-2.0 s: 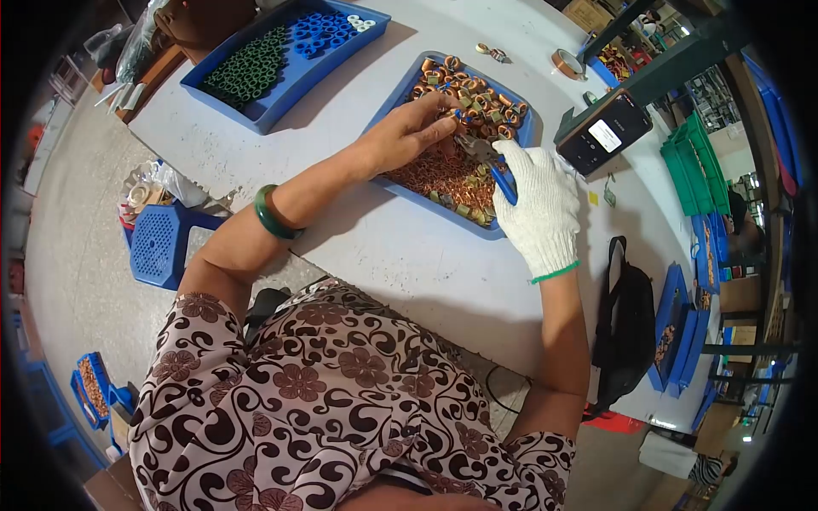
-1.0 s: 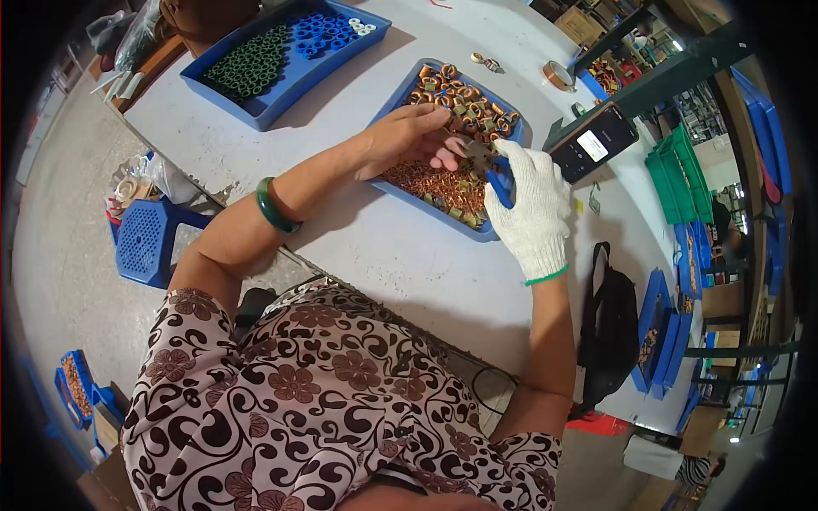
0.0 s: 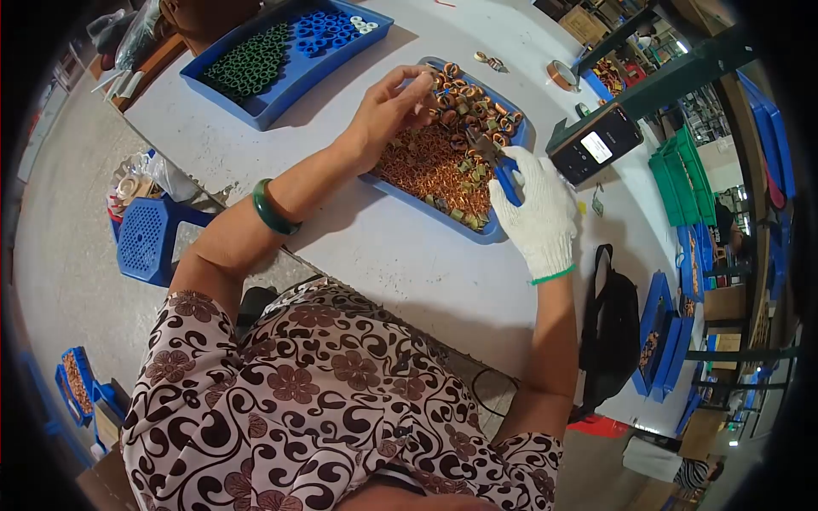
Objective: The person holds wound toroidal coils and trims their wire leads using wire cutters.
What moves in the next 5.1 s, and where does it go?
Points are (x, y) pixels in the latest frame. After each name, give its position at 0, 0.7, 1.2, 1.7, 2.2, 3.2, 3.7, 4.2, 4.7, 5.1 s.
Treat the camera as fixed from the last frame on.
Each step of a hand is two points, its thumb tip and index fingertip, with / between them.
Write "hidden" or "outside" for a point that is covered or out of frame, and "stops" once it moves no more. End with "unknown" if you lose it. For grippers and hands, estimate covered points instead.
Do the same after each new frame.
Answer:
blue-handled wire cutters: (496, 161) (495, 165) (497, 164) (496, 161) (514, 206) (535, 183) (503, 136) (496, 151) stops
copper-wound blue toroidal coil: (431, 79) (449, 117) (442, 117) (449, 124) (452, 111) (453, 111) (458, 112) (458, 115) stops
left hand: (427, 76)/(435, 82) (446, 108)/(459, 119) (443, 114)/(456, 116) (450, 121)/(460, 116) (457, 118)/(461, 116) (459, 119)/(461, 120) (457, 118)/(467, 111) (457, 121)/(472, 105) (457, 124)/(473, 111) (459, 127)/(473, 113)
right hand: (497, 187)/(511, 156) (499, 187)/(511, 146) (498, 189)/(509, 159) (502, 185)/(513, 144) (524, 235)/(525, 189) (525, 214)/(534, 177) (494, 169)/(499, 141) (503, 172)/(503, 135) (499, 180)/(506, 138) (499, 181)/(506, 139)

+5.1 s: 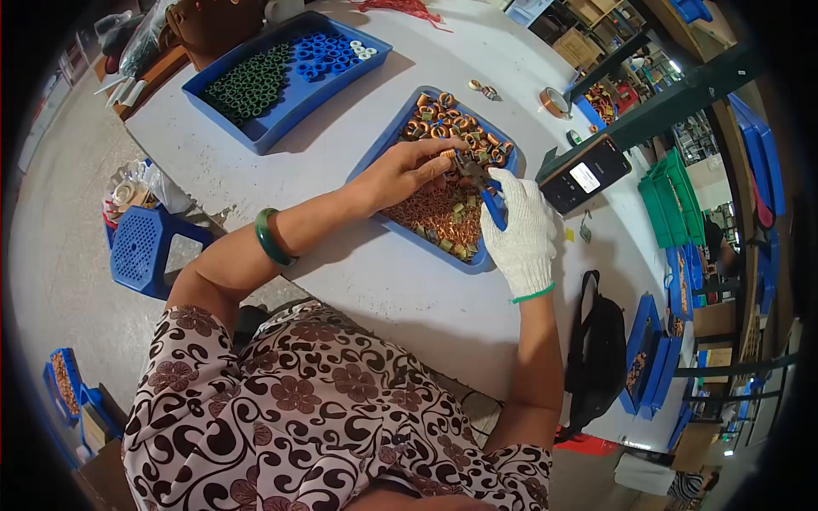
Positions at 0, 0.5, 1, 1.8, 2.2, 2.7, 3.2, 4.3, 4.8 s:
blue-handled wire cutters: (483, 188) (482, 188) (479, 191) (477, 192) (479, 188) (480, 187) (479, 190) (474, 206) (484, 187)
left hand: (451, 162)/(465, 147) (449, 161)/(462, 143) (448, 164)/(464, 148) (444, 166)/(457, 152) (447, 158)/(458, 147) (448, 161)/(460, 147) (450, 163)/(463, 148) (438, 189)/(445, 174) (448, 155)/(458, 147)
right hand: (488, 214)/(496, 173) (484, 216)/(492, 177) (482, 220)/(489, 182) (479, 217)/(489, 185) (481, 216)/(489, 176) (482, 214)/(490, 176) (480, 218)/(493, 182) (483, 234)/(493, 205) (489, 217)/(498, 178)

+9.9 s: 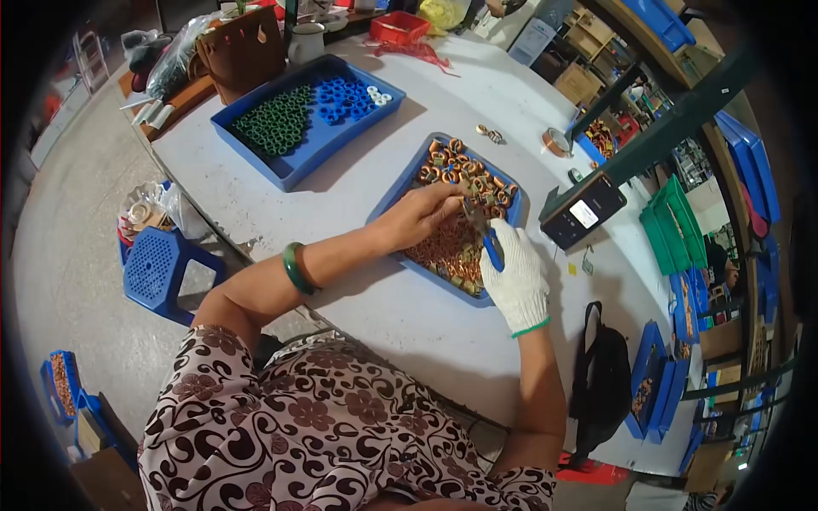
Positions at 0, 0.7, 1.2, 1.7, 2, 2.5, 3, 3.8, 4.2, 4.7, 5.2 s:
left hand: (459, 203)/(468, 196) (458, 195)/(445, 229) (458, 190)/(456, 214) (454, 191)/(452, 206) (451, 189)/(457, 205) (457, 196)/(454, 209) (460, 199)/(467, 189) (462, 206)/(467, 201) (457, 213)/(456, 202) (453, 211)/(453, 195) (455, 214)/(459, 199)

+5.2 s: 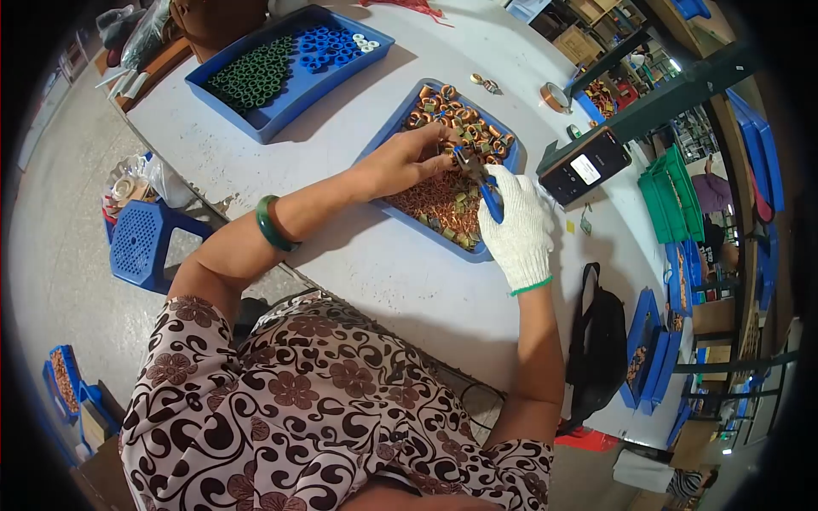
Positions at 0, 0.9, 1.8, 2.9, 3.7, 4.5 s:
copper-wound blue toroidal coil: (456, 152) (450, 171) (454, 145) (453, 151) (447, 134) hidden
left hand: (447, 161)/(452, 146) (445, 182)/(454, 161) (453, 148)/(464, 146) (452, 152)/(461, 148) (439, 139)/(433, 134) unknown
right hand: (485, 208)/(493, 169) (477, 215)/(486, 192) (485, 205)/(495, 169) (480, 208)/(490, 174) (474, 207)/(484, 180) (478, 213)/(486, 191)

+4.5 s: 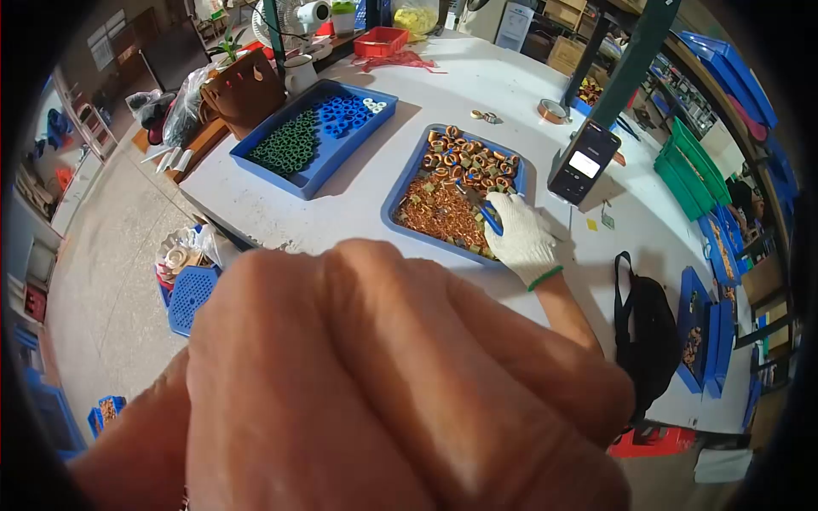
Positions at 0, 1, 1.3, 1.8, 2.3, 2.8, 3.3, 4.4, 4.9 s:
right hand: (492, 223)/(494, 203) (492, 224)/(493, 204) (492, 220)/(494, 204) (491, 215)/(497, 194) (494, 215)/(497, 190) (497, 223)/(497, 204) (500, 214)/(501, 187) stops

